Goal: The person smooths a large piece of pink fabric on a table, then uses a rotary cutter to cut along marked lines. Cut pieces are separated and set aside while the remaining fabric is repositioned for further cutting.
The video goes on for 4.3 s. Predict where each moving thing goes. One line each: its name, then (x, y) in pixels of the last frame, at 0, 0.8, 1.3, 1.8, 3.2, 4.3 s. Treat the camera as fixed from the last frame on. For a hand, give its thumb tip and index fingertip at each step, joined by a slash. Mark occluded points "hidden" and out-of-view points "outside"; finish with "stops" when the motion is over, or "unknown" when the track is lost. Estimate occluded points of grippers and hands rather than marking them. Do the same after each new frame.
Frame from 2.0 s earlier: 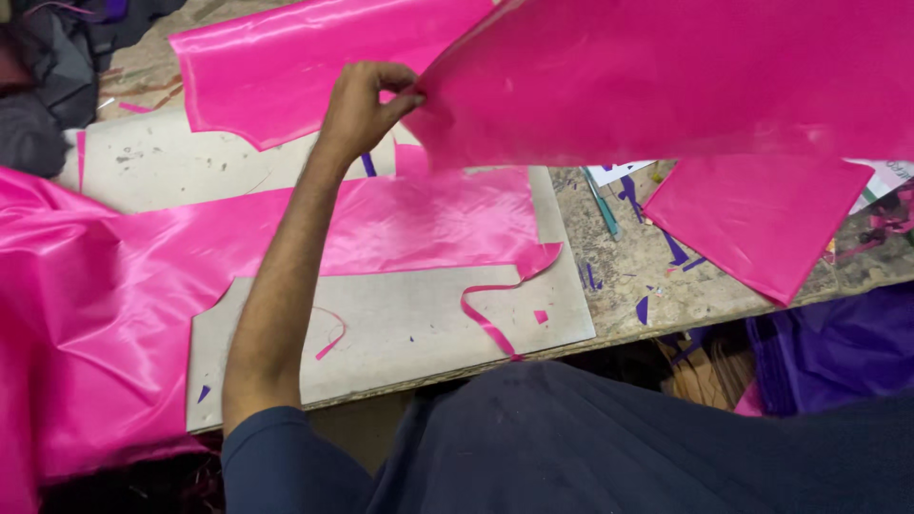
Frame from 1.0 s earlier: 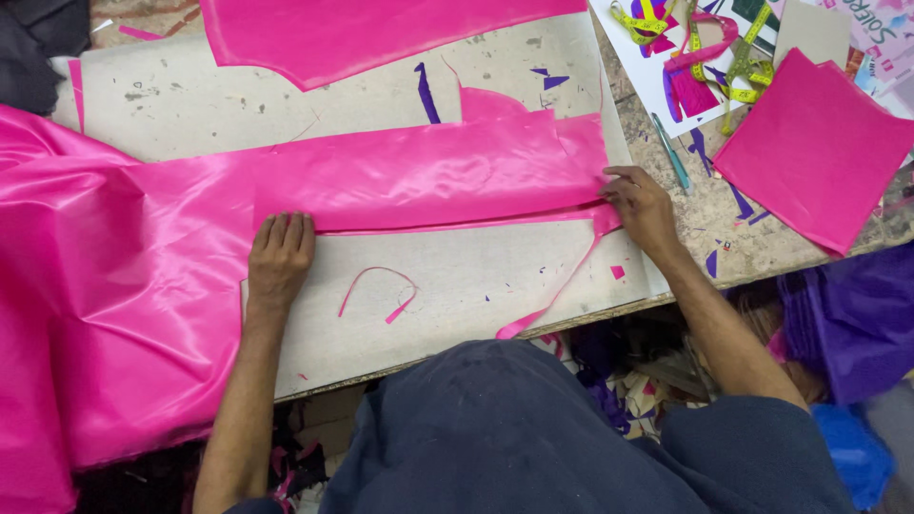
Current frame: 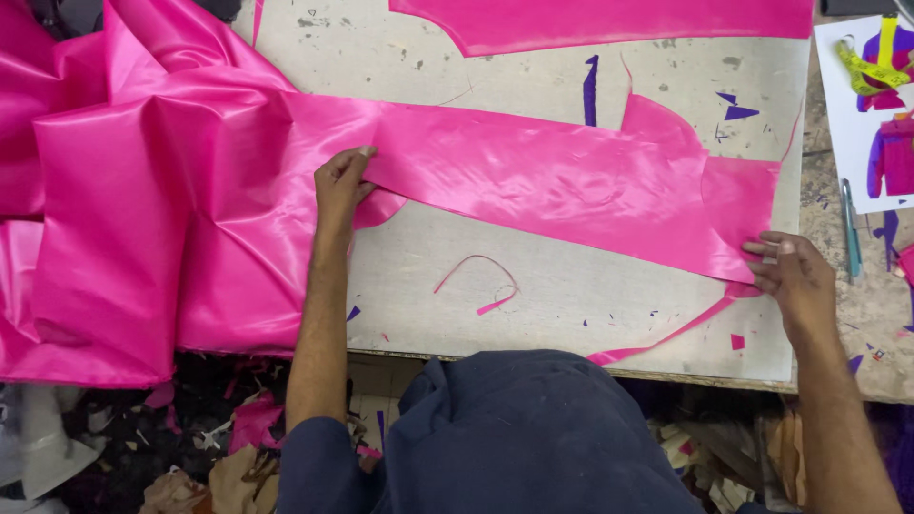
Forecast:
pink fabric sleeve piece: (550, 183) (544, 180) (543, 178) (541, 176) (527, 175) (526, 173)
left hand: (365, 157)/(372, 152) (385, 163)/(382, 145) (387, 152)/(383, 136) (386, 153)/(381, 134) (373, 156)/(370, 136) (373, 156)/(370, 135)
right hand: (770, 246)/(761, 236) (731, 262)/(732, 247) (731, 258)/(730, 244) (729, 257)/(727, 243) (730, 261)/(740, 245) (729, 260)/(740, 242)

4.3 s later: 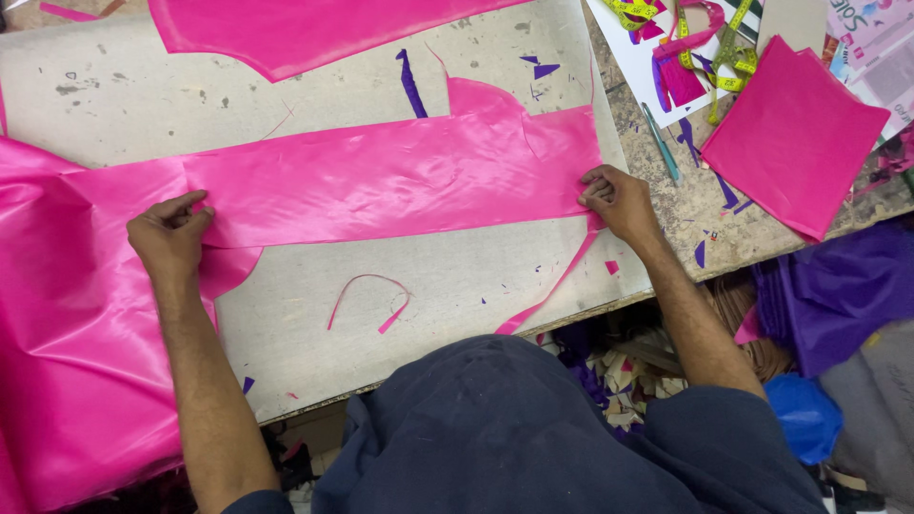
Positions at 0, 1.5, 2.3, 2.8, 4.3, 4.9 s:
left hand: (212, 211)/(198, 191) (208, 213)/(195, 192) (210, 212)/(197, 192) (214, 213)/(201, 194) (208, 205)/(198, 187) (209, 209)/(202, 170)
right hand: (582, 199)/(585, 181) (621, 205)/(629, 199) (555, 203)/(531, 186) (542, 195)/(502, 159) (541, 205)/(496, 155) (541, 206)/(494, 155)

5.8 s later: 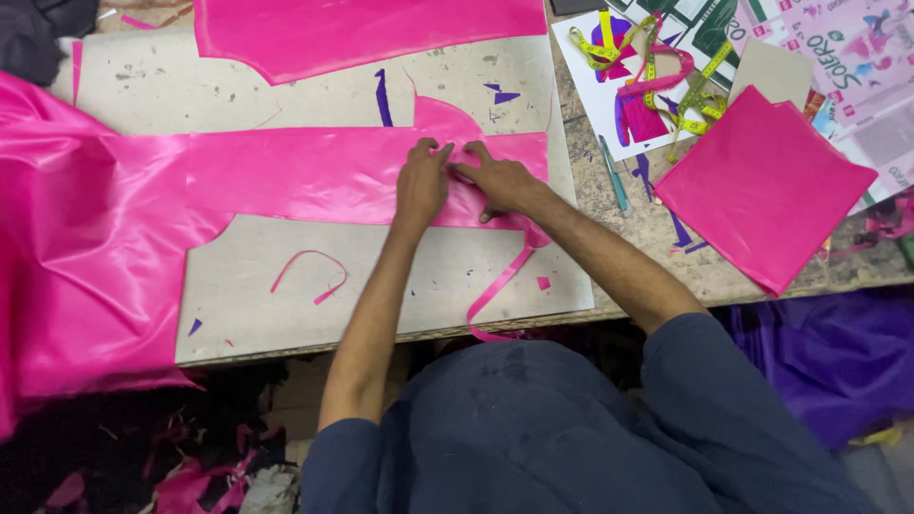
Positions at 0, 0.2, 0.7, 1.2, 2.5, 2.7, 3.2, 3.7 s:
teal cutting knife: (614, 177) (614, 177) (599, 157) (534, 227) (546, 180) (500, 166) (497, 172) (506, 192)
long pink fabric scrap strip: (507, 276) (507, 276) (507, 276) (524, 286) (542, 283) stops
left hand: (436, 167)/(442, 144) (454, 169)/(453, 145) (492, 215)/(446, 147) (492, 218)/(445, 146) (475, 197)/(461, 138) (479, 203)/(471, 132) (493, 214)/(488, 137) (493, 213)/(487, 132)
right hand: (489, 223)/(450, 166) (482, 220)/(457, 168) (599, 162)/(603, 158) (539, 236)/(523, 221) (549, 185)/(542, 168) (491, 149)/(493, 131) (490, 153)/(494, 141) (500, 191)/(499, 179)

